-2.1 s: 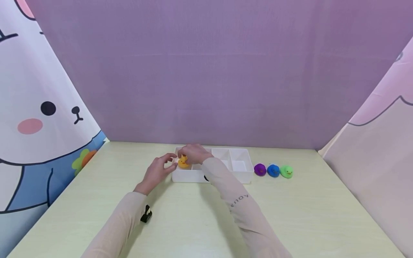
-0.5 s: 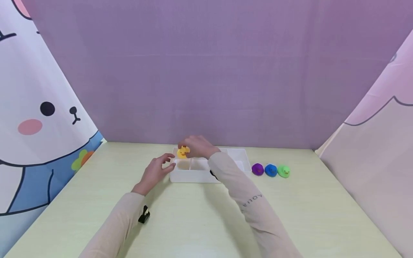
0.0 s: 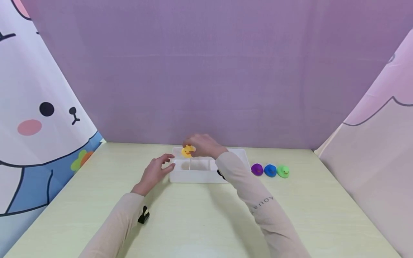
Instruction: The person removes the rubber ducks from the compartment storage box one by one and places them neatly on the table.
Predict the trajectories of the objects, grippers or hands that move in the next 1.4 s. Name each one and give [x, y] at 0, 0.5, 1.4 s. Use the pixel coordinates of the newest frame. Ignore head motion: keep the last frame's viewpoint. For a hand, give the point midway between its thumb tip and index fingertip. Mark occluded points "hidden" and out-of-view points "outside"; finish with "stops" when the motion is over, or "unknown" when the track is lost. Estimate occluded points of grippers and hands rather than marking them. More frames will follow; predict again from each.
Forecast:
yellow rubber duck: [187, 151] [199, 153] [222, 154]
right hand: [185, 153] [197, 153] [220, 155]

